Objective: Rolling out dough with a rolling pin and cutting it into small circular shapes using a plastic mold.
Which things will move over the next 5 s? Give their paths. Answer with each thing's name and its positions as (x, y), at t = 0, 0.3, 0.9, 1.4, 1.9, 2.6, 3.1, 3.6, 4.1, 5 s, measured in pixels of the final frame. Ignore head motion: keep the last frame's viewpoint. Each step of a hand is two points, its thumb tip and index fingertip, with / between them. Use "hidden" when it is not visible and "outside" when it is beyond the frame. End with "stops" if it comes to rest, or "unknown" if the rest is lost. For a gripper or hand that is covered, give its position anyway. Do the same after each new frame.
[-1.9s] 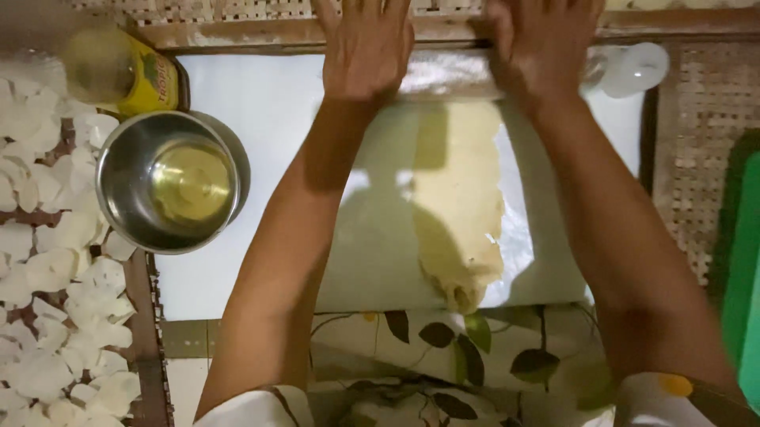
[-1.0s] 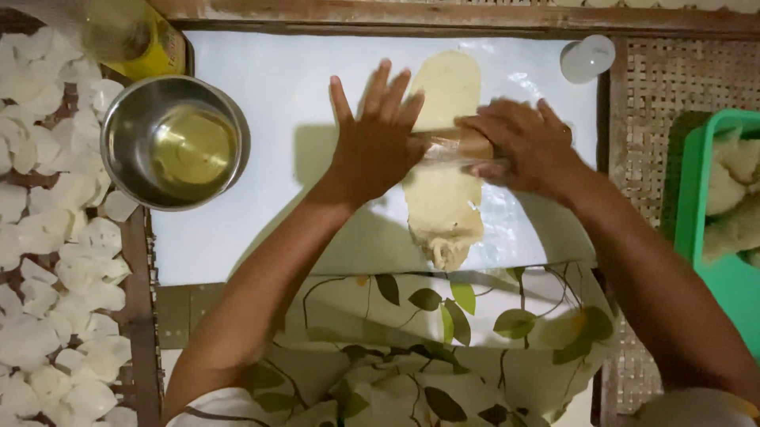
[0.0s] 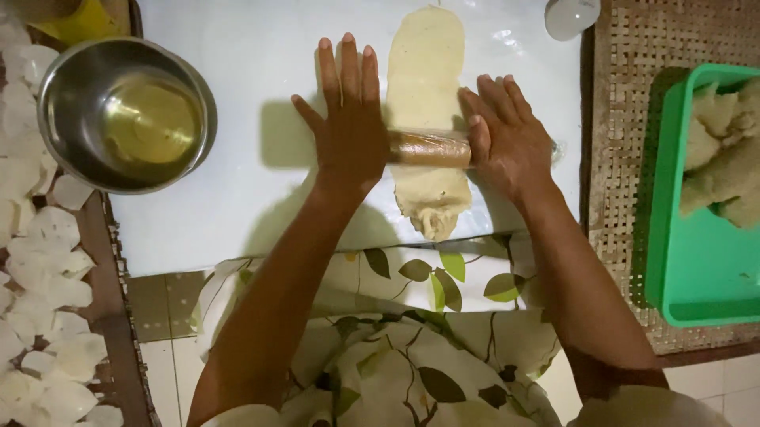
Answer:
plastic-wrapped wooden rolling pin: (442, 149) (444, 165) (440, 196) (447, 158) (451, 120) (446, 199) (454, 189) (452, 151) (462, 98) (478, 170)
left hand: (369, 108)/(369, 50) (367, 124)/(365, 78) (402, 210)/(381, 174) (399, 146)/(377, 138) (388, 59)/(390, 26) (396, 205)/(391, 164) (396, 205)/(401, 162) (394, 145)/(379, 139) (397, 49)/(406, 0) (406, 201)/(398, 169)
right hand: (473, 119)/(467, 94) (476, 147)/(475, 114) (460, 221)/(478, 181) (465, 177)/(479, 146) (499, 68)/(498, 65) (498, 202)/(488, 176) (492, 205)/(491, 169) (498, 125)/(504, 131) (499, 35)/(494, 26) (498, 200)/(489, 169)

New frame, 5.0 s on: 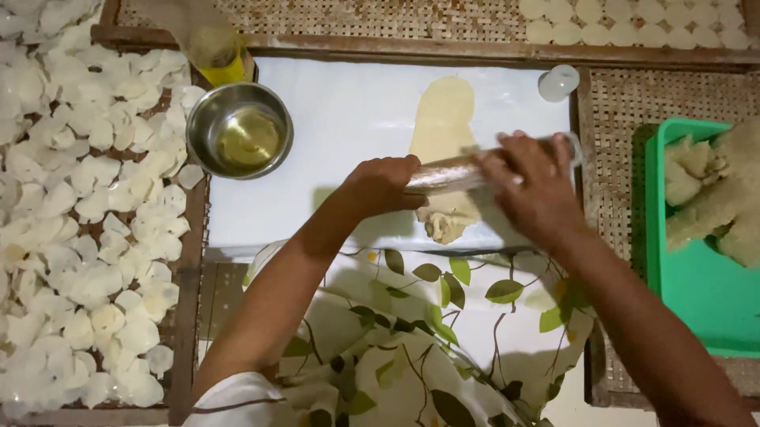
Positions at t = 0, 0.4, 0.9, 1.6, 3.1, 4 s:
plastic-wrapped wooden rolling pin: (473, 170) (455, 169) (448, 159) (447, 119) (454, 115) (453, 93)
left hand: (420, 198)/(415, 173) (401, 187)/(402, 155) (404, 147)/(398, 145) (406, 82)/(404, 55) (407, 111)/(399, 107) (418, 76)/(412, 36)
right hand: (487, 189)/(476, 159) (452, 191)/(460, 153) (452, 149)/(464, 147) (452, 73)/(460, 68) (472, 89)/(475, 104) (468, 63)/(470, 63)

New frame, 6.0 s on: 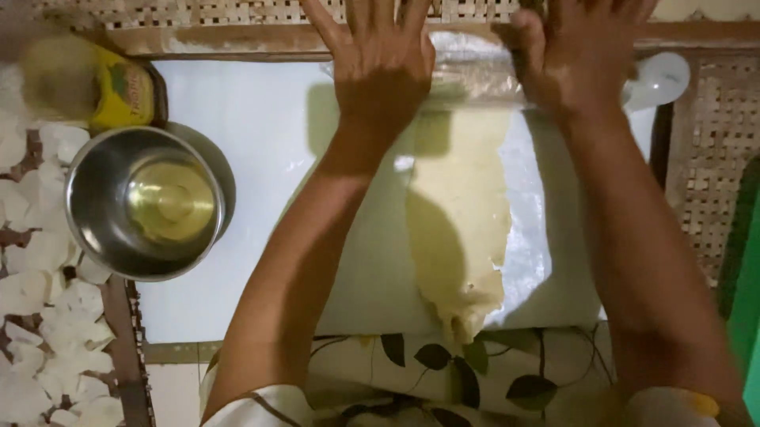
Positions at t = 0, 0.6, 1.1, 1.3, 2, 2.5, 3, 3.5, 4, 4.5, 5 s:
plastic-wrapped wooden rolling pin: (484, 81) (461, 158) (462, 165) (456, 173) (444, 192) (436, 217) (440, 232) (424, 226) (407, 242) (395, 280) (408, 268)
left hand: (410, 19)/outside (427, 148)/(401, 90) (422, 99)/(415, 38) (425, 124)/(405, 67) (415, 152)/(378, 115) (398, 183)/(367, 141) (404, 126)/(408, 69) (389, 127)/(388, 75) (427, 207)/(381, 110) (355, 213)/(362, 171) (379, 174)/(383, 122)
right hand: (522, 11)/outside (478, 176)/(493, 101) (480, 115)/(484, 65) (475, 141)/(464, 98) (458, 172)/(452, 129) (434, 217)/(443, 162) (429, 192)/(434, 122) (418, 191)/(407, 142) (389, 225)/(383, 172) (368, 281)/(368, 210) (411, 241)/(395, 178)

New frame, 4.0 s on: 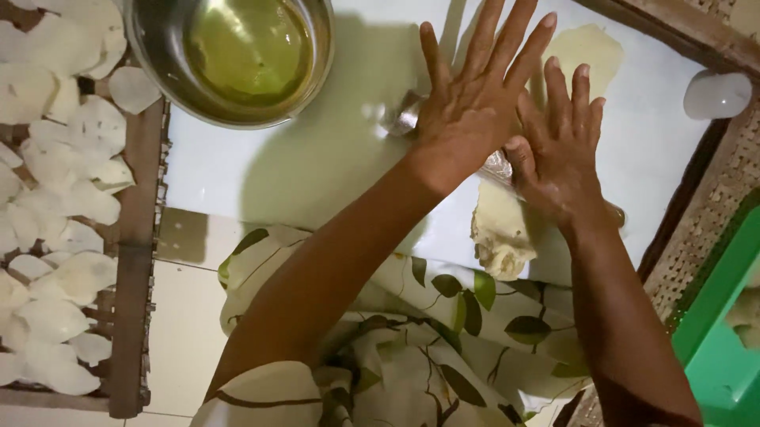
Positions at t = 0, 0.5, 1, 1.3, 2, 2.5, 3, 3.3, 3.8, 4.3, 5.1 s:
plastic-wrapped wooden rolling pin: (505, 167) (493, 199) (500, 192) (490, 191) (479, 228) (480, 239) (588, 234) (552, 251) (560, 189) (559, 216) (542, 209)
left hand: (521, 141)/(544, 17) (462, 123)/(512, 72) (500, 90)/(548, 29) (479, 100)/(526, 44) (472, 176)/(513, 138) (460, 238)/(462, 193) (502, 221)/(528, 179) (512, 246)/(482, 218) (502, 156)/(514, 116) (502, 178)/(529, 125) (467, 214)/(498, 176)
right hand: (510, 140)/(515, 87) (486, 188)/(503, 117) (530, 161)/(530, 94) (520, 160)/(516, 100) (486, 230)/(507, 157) (472, 271)/(487, 224) (575, 267)/(594, 210) (556, 256)/(556, 229) (601, 161)/(587, 156) (561, 208)/(600, 159) (550, 238)/(583, 196)

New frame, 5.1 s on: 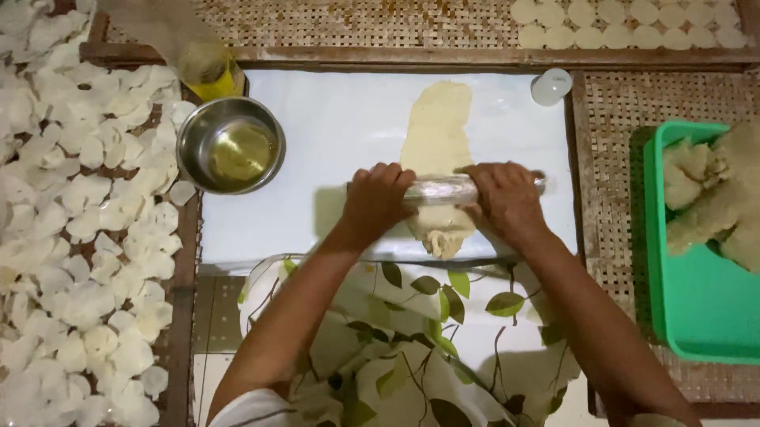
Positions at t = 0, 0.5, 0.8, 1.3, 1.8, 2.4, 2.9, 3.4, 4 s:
plastic-wrapped wooden rolling pin: (449, 190) (442, 155) (433, 126) (446, 190) (442, 167) (438, 117) (445, 175) (445, 180) (442, 122)
left hand: (405, 214)/(407, 177) (396, 143)/(394, 123) (381, 76)/(395, 64) (413, 227)/(408, 185) (404, 164)/(396, 134) (389, 62)/(400, 24) (418, 216)/(417, 175) (407, 201)/(406, 167) (408, 119)/(400, 87)
right hand: (467, 210)/(465, 169) (454, 123)/(464, 130) (448, 71)/(463, 73) (467, 201)/(469, 165) (446, 155)/(459, 119) (438, 69)/(441, 34) (456, 200)/(465, 157) (476, 193)/(466, 161) (452, 103)/(458, 108)

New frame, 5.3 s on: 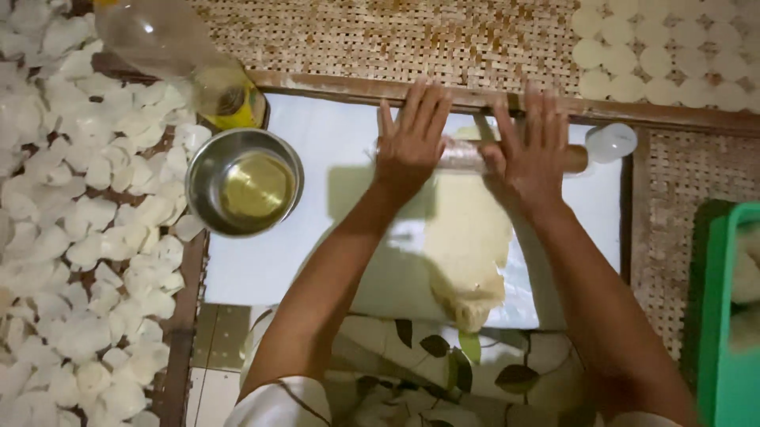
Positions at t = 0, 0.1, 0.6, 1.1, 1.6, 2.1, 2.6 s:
plastic-wrapped wooden rolling pin: (481, 155) (479, 172) (480, 207) (490, 142) (487, 135) (480, 166) (329, 207)
left hand: (445, 131)/(445, 93) (448, 171)/(432, 136) (415, 209)/(415, 207) (429, 160)/(442, 128) (431, 152)/(439, 124) (397, 195)/(414, 173) (289, 283)/(310, 242)
right hand: (487, 150)/(500, 100) (485, 182)/(493, 138) (502, 204)/(498, 185) (513, 155)/(514, 135) (510, 143)/(513, 128) (492, 160)/(481, 147) (525, 179)/(533, 144)

